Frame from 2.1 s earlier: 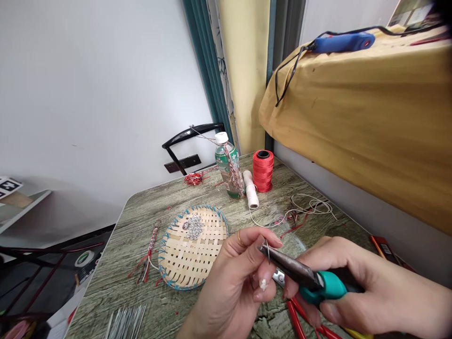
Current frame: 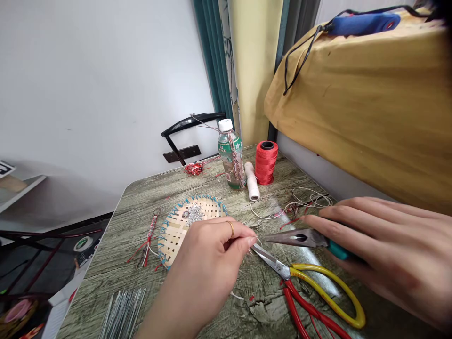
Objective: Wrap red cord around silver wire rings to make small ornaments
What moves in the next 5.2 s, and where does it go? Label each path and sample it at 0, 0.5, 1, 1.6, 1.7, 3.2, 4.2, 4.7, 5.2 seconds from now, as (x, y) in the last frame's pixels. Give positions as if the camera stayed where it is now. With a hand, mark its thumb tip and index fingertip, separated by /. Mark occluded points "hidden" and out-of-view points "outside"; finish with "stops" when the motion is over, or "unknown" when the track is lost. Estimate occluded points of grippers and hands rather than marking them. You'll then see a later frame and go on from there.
teal-handled needle-nose pliers: hidden (328, 246) (294, 229) (303, 232) stops
silver wire ring: (256, 245) (266, 225) (283, 247) (282, 237) (285, 239) (293, 228) (306, 247) (313, 255) (313, 265)
left hand: (254, 235)/(261, 247) (266, 231)/(269, 229) (279, 239)/(279, 239) (279, 237)/(288, 242) (276, 237)/(288, 246) (286, 231)/(292, 234) (286, 251)/(317, 253) (288, 266)/(321, 268) (317, 258)/(320, 281)

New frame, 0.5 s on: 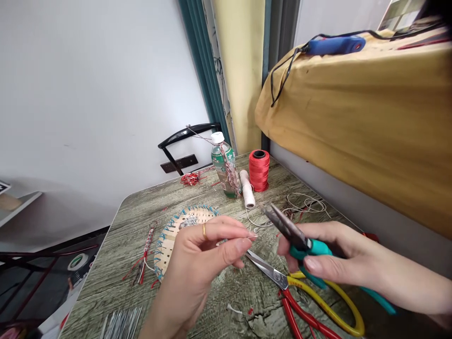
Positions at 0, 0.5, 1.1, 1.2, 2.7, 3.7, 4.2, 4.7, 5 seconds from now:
teal-handled needle-nose pliers: (316, 252) (290, 235) (293, 239) stops
silver wire ring: (253, 235) (269, 257) (271, 246) (275, 248) (281, 237) (292, 255) (299, 263) (298, 273) (300, 275)
left hand: (254, 242)/(256, 239) (266, 249)/(266, 249) (268, 247)/(276, 251) (267, 246)/(277, 255) (275, 239)/(281, 242) (275, 260)/(300, 261) (278, 275)/(306, 276) (301, 266)/(305, 289) (299, 265)/(307, 282)
right hand: (296, 258)/(276, 244) (285, 248)/(280, 235) (281, 238)/(269, 227) (286, 263)/(272, 245) (285, 238)/(283, 243) (296, 251)/(302, 252) (300, 254)/(319, 255) (304, 261)/(321, 272) (304, 267)/(329, 285)

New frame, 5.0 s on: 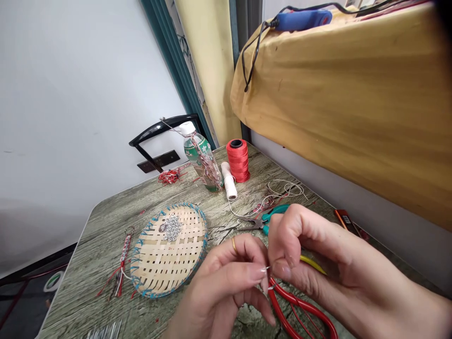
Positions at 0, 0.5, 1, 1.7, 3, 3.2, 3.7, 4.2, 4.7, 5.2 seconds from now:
silver wire ring: (268, 269) (270, 268) (265, 250) (255, 244) (256, 245) (259, 247) (269, 256) (273, 265) (264, 258) (270, 263)
left hand: (267, 258)/(275, 274) (278, 277)/(269, 294) (258, 245)/(267, 252) (245, 241)/(254, 248) (253, 239)/(253, 252) (254, 241)/(254, 250) (267, 253)/(263, 260) (275, 271)/(271, 282) (264, 263)/(261, 275) (268, 259)/(268, 275)
right hand: (271, 260)/(295, 276) (276, 270)/(300, 277) (276, 236)/(291, 241) (260, 241)/(258, 233) (261, 253)/(258, 232) (261, 273)/(249, 221) (271, 274)/(251, 253) (279, 284)/(252, 258) (261, 285)/(270, 262) (279, 273)/(281, 275)

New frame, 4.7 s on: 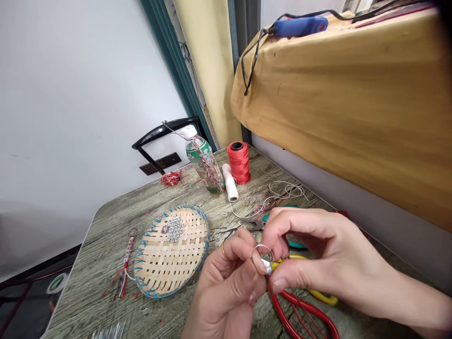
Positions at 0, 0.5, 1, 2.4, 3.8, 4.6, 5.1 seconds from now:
silver wire ring: (263, 257) (269, 261) (268, 260) (249, 267) hidden hidden hidden
woven bamboo tray with silver beads: (172, 251) (172, 251) (172, 251) (172, 251) (172, 251) (165, 250) (191, 236)
left hand: (263, 261)/(260, 273) (267, 258)/(268, 272) (262, 251)/(263, 274) (241, 252)/(239, 251) (203, 259)/(206, 264) (83, 232)/(92, 226) unknown
right hand: (261, 282)/(269, 261) (278, 270)/(279, 272) (269, 261)/(279, 270) (264, 286)/(260, 294) (274, 286)/(247, 276) (197, 255)/(193, 242) (239, 235)/(231, 239)

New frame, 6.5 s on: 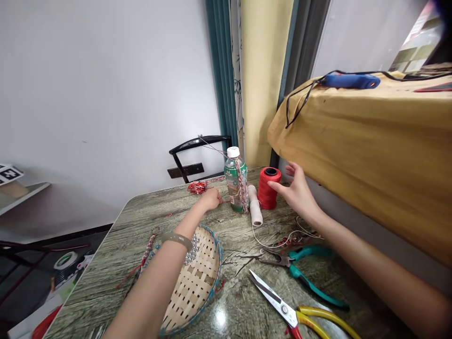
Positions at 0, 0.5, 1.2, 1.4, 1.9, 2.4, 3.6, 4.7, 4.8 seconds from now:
red cord spool: (268, 188) (279, 187) (294, 183) (299, 182) (280, 178) stops
loose red cord: hidden (274, 206) (274, 206) (274, 206) (274, 206) (267, 203) (281, 217) (323, 228) (325, 228)
left hand: (226, 198)/(225, 194) (221, 185)/(218, 179) (278, 195)/(274, 185) (271, 200)/(268, 192) (269, 225)/(268, 215) (265, 225)/(264, 214) unknown
right hand: (270, 182)/(286, 162) (273, 177)/(278, 169) unknown

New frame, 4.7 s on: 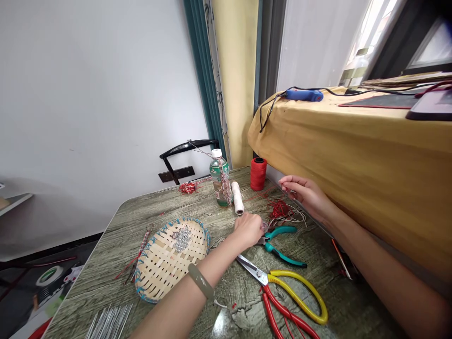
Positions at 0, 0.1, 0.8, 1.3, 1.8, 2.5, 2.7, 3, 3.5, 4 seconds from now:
silver wire ring: hidden hidden (244, 199) (268, 191) (232, 199) (233, 213) (227, 208) (240, 221) (242, 219) (243, 218)
loose red cord: (280, 205) (281, 205) (281, 204) (275, 196) (255, 182) (254, 210) (256, 202) (255, 221) (248, 215) (242, 230)
right hand: (281, 182)/(276, 180) (283, 180)/(279, 179) (285, 185)/(282, 185) (267, 180)/(267, 182) (273, 171)/(272, 171) (269, 207)/(266, 219) (281, 197)/(282, 205) (268, 203)/(263, 197) (254, 217)/(253, 229) (246, 229)/(250, 249)

